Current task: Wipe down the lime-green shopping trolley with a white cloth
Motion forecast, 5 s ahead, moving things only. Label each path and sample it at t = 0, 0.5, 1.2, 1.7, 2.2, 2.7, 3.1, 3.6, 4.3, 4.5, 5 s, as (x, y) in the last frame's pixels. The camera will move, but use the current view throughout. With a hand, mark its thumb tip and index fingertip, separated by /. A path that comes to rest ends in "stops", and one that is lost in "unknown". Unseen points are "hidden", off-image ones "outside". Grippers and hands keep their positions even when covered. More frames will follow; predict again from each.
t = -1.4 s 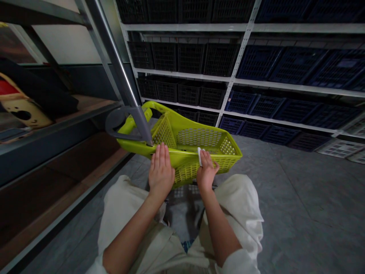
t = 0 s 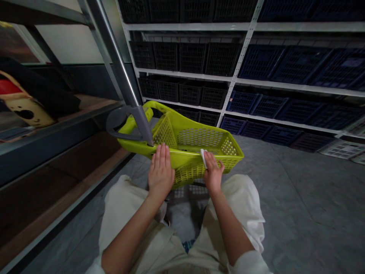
lime-green shopping trolley: (176, 144) (177, 144) (176, 143) (176, 144) (176, 143) (176, 144) (174, 143) (169, 142) (166, 138) stops
white cloth: (204, 158) (173, 153) (177, 153) (205, 157) (180, 155) (189, 155) (188, 155) (200, 157) (197, 155) (216, 160) (195, 155)
left hand: (171, 166)/(167, 146) (171, 163)/(168, 146) (172, 163)/(169, 145) (171, 166)/(167, 146) (171, 164)/(167, 146) (172, 165)/(167, 146) (166, 164)/(162, 145) (166, 159)/(158, 140) (191, 166)/(195, 148) (192, 168)/(196, 149) (192, 164)/(195, 148)
right hand: (210, 170)/(203, 152) (180, 166)/(172, 148) (183, 165)/(176, 148) (211, 169)/(206, 153) (187, 166)/(178, 149) (194, 165)/(187, 149) (196, 166)/(187, 149) (207, 169)/(200, 152) (206, 168)/(197, 153) (221, 171)/(216, 155) (199, 165)/(192, 150)

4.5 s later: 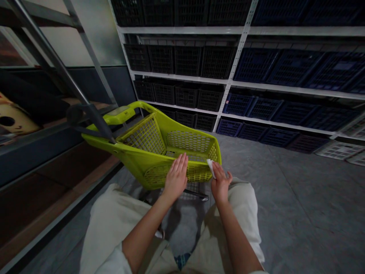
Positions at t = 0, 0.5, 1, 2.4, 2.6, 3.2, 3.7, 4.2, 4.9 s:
white cloth: (211, 167) (188, 163) (205, 165) (215, 166) (197, 164) (216, 168) (188, 164) (209, 167) (214, 167)
left hand: (185, 176)/(188, 156) (185, 173)/(187, 156) (185, 176)/(187, 156) (185, 177)/(186, 156) (185, 175)/(185, 157) (191, 172)/(186, 156) (186, 171)/(186, 156) stops
right hand: (216, 179)/(210, 162) (192, 174)/(185, 157) (209, 176)/(204, 160) (218, 178)/(215, 162) (202, 175)/(196, 159) (219, 180)/(214, 164) (192, 171)/(185, 159) (212, 176)/(207, 161) (219, 179)/(213, 163)

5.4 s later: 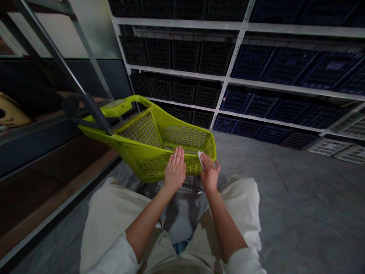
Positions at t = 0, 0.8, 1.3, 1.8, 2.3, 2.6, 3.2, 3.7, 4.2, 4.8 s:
white cloth: (201, 159) (206, 159) (186, 157) (206, 159) (202, 159) (205, 158) (210, 161) (186, 158) (208, 160) (198, 159)
right hand: (207, 170)/(200, 155) (211, 169)/(205, 156) (190, 165)/(183, 152) (210, 168)/(205, 154) (208, 169)/(201, 154) (208, 167)/(204, 153) (214, 171)/(208, 156) (190, 166)/(183, 153) (211, 170)/(207, 155) (204, 170)/(196, 155)

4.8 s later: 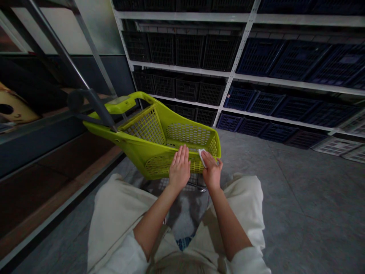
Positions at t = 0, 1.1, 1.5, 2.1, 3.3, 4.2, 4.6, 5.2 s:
white cloth: (202, 157) (211, 157) (194, 156) (189, 155) (211, 159) (215, 159) (189, 154) (212, 158)
right hand: (209, 168)/(200, 153) (214, 166)/(209, 153) (201, 166)/(192, 152) (194, 163)/(188, 150) (217, 170)/(210, 155) (219, 171)/(213, 156) (195, 163)/(188, 150) (215, 170)/(211, 153)

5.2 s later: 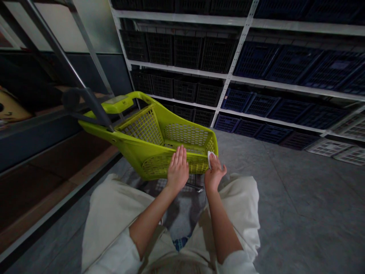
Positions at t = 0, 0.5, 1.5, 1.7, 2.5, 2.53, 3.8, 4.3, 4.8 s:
white cloth: (209, 158) (201, 158) (212, 160) (195, 156) (194, 157) (190, 157) (216, 160) (190, 156) (203, 157)
right hand: (212, 170)/(209, 154) (208, 170)/(200, 154) (215, 171)/(211, 156) (200, 167)/(193, 153) (199, 164)/(192, 152) (197, 164)/(190, 152) (218, 171)/(214, 156) (196, 166)/(188, 152) (207, 167)/(202, 152)

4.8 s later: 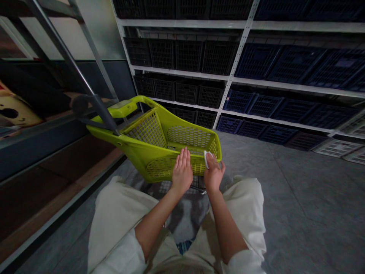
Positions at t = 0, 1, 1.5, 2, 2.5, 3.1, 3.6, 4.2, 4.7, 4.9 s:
white cloth: (206, 158) (191, 157) (217, 162) (191, 157) (217, 161) (202, 159) (194, 157) (219, 162) (192, 156) (213, 161)
right hand: (209, 168)/(205, 154) (198, 166)/(191, 153) (220, 172)/(215, 157) (195, 165)/(188, 153) (220, 173)/(216, 158) (209, 170)/(201, 155) (200, 166)/(193, 153) (222, 173)/(217, 158) (199, 168)/(190, 154) (217, 172)/(211, 157)

